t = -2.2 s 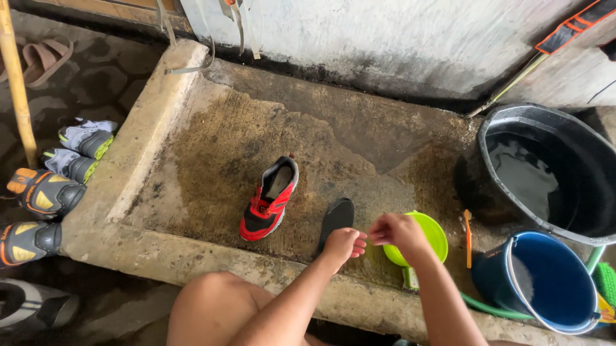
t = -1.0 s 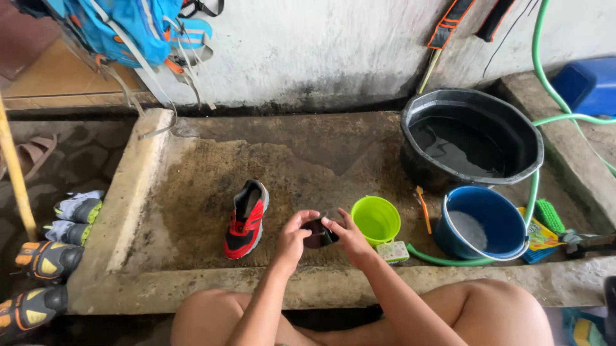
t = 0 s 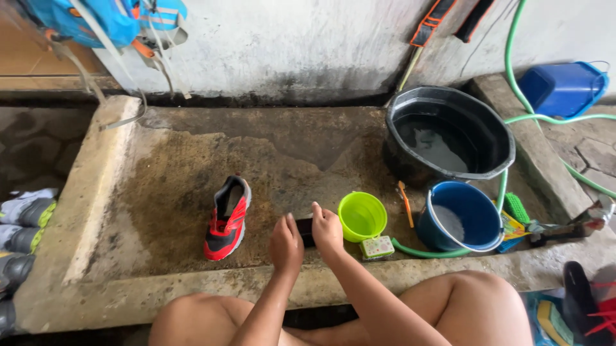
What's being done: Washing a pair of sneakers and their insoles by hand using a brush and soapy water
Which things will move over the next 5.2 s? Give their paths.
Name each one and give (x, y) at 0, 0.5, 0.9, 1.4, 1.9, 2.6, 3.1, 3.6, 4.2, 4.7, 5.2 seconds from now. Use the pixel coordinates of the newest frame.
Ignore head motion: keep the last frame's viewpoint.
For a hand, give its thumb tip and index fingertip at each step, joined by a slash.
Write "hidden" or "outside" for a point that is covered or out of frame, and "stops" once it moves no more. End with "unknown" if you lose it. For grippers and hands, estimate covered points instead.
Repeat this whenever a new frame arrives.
red and black sneaker without laces: (227, 218) (227, 218) (227, 218) (227, 218) (227, 218) (227, 218) (227, 218) (227, 218) (227, 218) (234, 208) (283, 215)
dark grey insole: (305, 232) (308, 233) (311, 235) (314, 236) (334, 225) (603, 272) (576, 292) (561, 304) (566, 294) stops
left hand: (288, 215)/(294, 227) (287, 220)/(299, 237) (294, 221)/(300, 234) (308, 236)/(300, 236) (309, 202)/(305, 198) (318, 258)/(316, 251) unknown
right hand: (313, 204)/(310, 220) (297, 210)/(293, 229) (301, 209)/(296, 227) (317, 233)/(321, 226) (340, 246)/(347, 231) (611, 291)/(615, 284) (593, 324)/(599, 318) (579, 343)/outside (380, 248)/(380, 227) (380, 231)/(392, 228) (384, 234)/(385, 231)

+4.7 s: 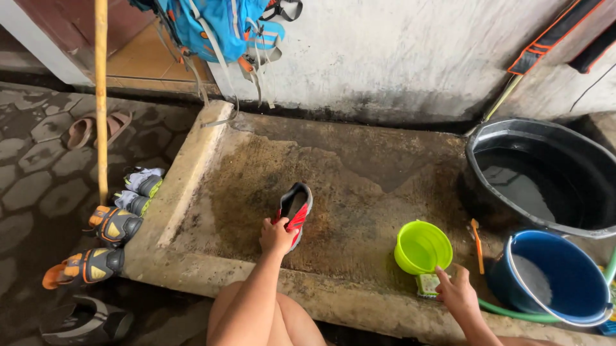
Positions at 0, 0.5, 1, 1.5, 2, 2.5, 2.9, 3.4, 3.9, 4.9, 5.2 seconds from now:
red and black sneaker without laces: (294, 213) (338, 230) (360, 249) (354, 249) (354, 250) (354, 250) (356, 249) (378, 225) (384, 242) (351, 230) (368, 240)
small lime green bucket: (423, 248) (425, 253) (438, 255) (436, 251) (436, 257) (436, 252) (450, 252) (450, 252) (433, 250) (391, 236) (410, 211)
left hand: (296, 229)/(289, 222) (324, 233)/(320, 225) (343, 255)/(348, 252) (359, 279)/(362, 273) (393, 278)/(392, 270) (383, 279)/(386, 279) (384, 274)/(383, 250) (361, 233)/(366, 219) (368, 265)/(371, 255) (352, 254)/(338, 240) (338, 246)/(346, 246)
right hand: (437, 268)/(451, 268) (440, 273)/(443, 270) (459, 275)/(471, 267) (455, 278)/(470, 265) (454, 284)/(468, 274) (446, 279)/(461, 270) (457, 277)/(472, 271) (456, 276)/(471, 270) (432, 274)/(447, 265) (399, 261)/(413, 252) (409, 238)/(423, 231)

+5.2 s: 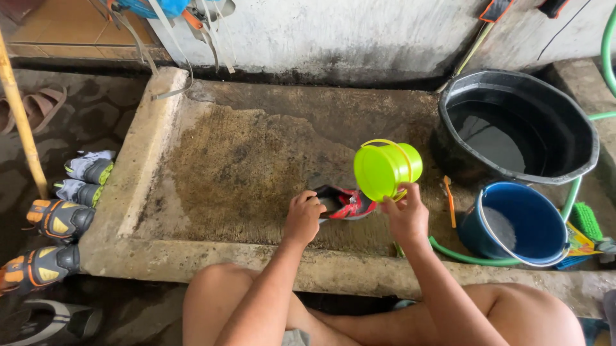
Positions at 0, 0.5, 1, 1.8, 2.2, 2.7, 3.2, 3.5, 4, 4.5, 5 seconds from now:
red and black sneaker without laces: (345, 204) (343, 211) (344, 211) (337, 212) (338, 219) (340, 219) (334, 201) (338, 210) (336, 202) (334, 195) (331, 194)
small lime green bucket: (386, 170) (394, 178) (396, 185) (406, 189) (381, 203) (383, 191) (370, 176) (359, 159) (442, 167) (537, 138) (485, 137)
left hand: (315, 213)/(324, 212) (341, 222)/(331, 238) (346, 208)/(334, 208) (324, 209)/(322, 206) (331, 216)/(334, 208) (334, 200)/(329, 206) (344, 203)/(342, 201) (333, 208)/(328, 208) (323, 200)/(318, 192) (328, 207)/(336, 211) (348, 220)/(347, 209)
right hand: (386, 198)/(399, 189) (393, 204)/(406, 196) (401, 210)/(414, 202) (404, 215)/(420, 209) (389, 229)/(401, 221) (386, 216)/(399, 210) (374, 206)/(383, 200) (367, 194)/(372, 189) (446, 195)/(462, 188) (529, 150)/(544, 144) (500, 146)/(509, 144)

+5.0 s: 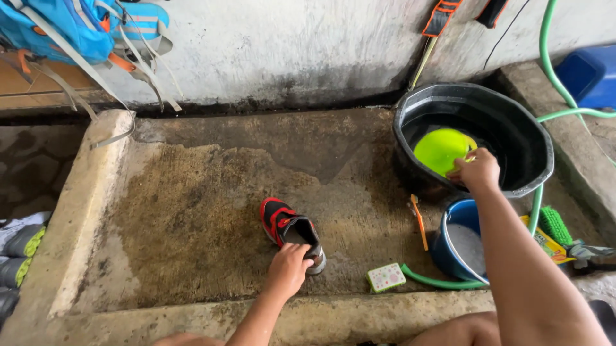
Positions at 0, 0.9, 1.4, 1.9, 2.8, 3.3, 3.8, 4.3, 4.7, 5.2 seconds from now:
small lime green bucket: (444, 153) (360, 234) (363, 244) (381, 231) stops
orange toothbrush: (419, 222) (419, 222) (419, 222) (419, 222) (416, 217) (410, 218) (450, 232) (486, 243) (481, 258) (481, 258)
left hand: (312, 261)/(310, 249) (318, 268)/(310, 249) (322, 260)/(309, 257) (295, 273)/(301, 254) (288, 275)/(293, 261) (279, 274)/(284, 260) (326, 287)/(317, 288) (339, 295)/(339, 290) (338, 293)/(338, 291) (335, 291)/(335, 292)
right hand: (458, 162)/(467, 158) (380, 247)/(388, 238) (365, 260)/(375, 250) (399, 244)/(406, 242) (415, 253)/(416, 248) (413, 238)/(411, 233) (454, 250)/(459, 263) (501, 261)/(492, 257) outside outside

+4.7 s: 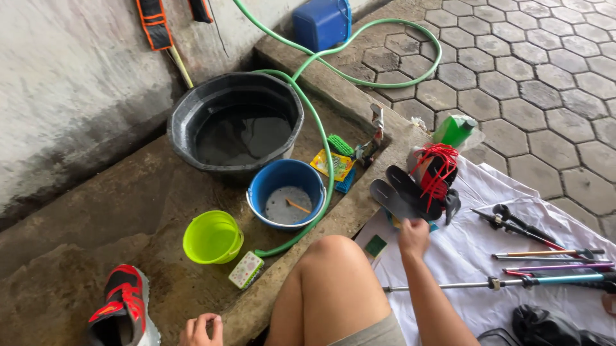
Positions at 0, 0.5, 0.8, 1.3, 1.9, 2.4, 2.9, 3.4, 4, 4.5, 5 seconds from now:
blue detergent packet: (397, 221) (405, 227) (404, 226) (396, 229) (389, 235) (389, 235) (389, 235) (393, 231) (392, 252) (397, 251) (379, 199)
right hand: (407, 221)/(406, 226) (402, 225)/(417, 236) (409, 226)/(417, 233) (404, 227)/(409, 241) (401, 242)/(416, 217) (395, 238)/(406, 223) (411, 239)/(418, 238) (411, 238)/(412, 243) (417, 243)/(405, 269) (411, 258)/(416, 247) (396, 202)/(389, 194)

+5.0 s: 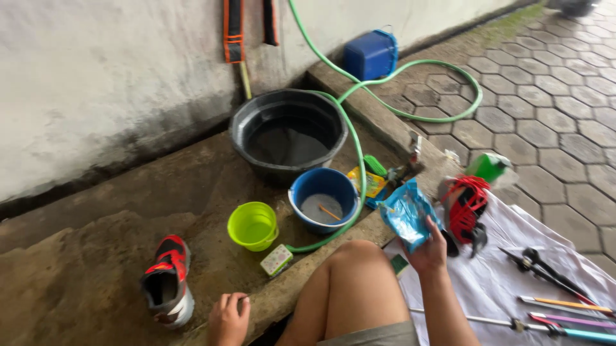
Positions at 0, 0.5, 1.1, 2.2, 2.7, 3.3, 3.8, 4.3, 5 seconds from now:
blue detergent packet: (409, 213) (350, 170) (334, 184) (322, 192) (335, 188) (342, 174) (333, 174) (327, 178) (326, 180)
left hand: (246, 301)/(245, 297) (246, 303)/(243, 299) (248, 304)/(244, 299) (247, 304)/(244, 299) (258, 271)/(257, 266) (319, 187)/(318, 187) (318, 187)/(309, 191) (315, 190)/(307, 193) (313, 192)/(309, 194)
right hand: (425, 219)/(418, 212) (371, 169)/(360, 166) (342, 184)/(342, 180) (331, 190)/(332, 189) (344, 188)/(345, 183) (342, 186)/(349, 180) (343, 181)/(348, 175) (341, 184)/(345, 178) (339, 190)/(344, 183)

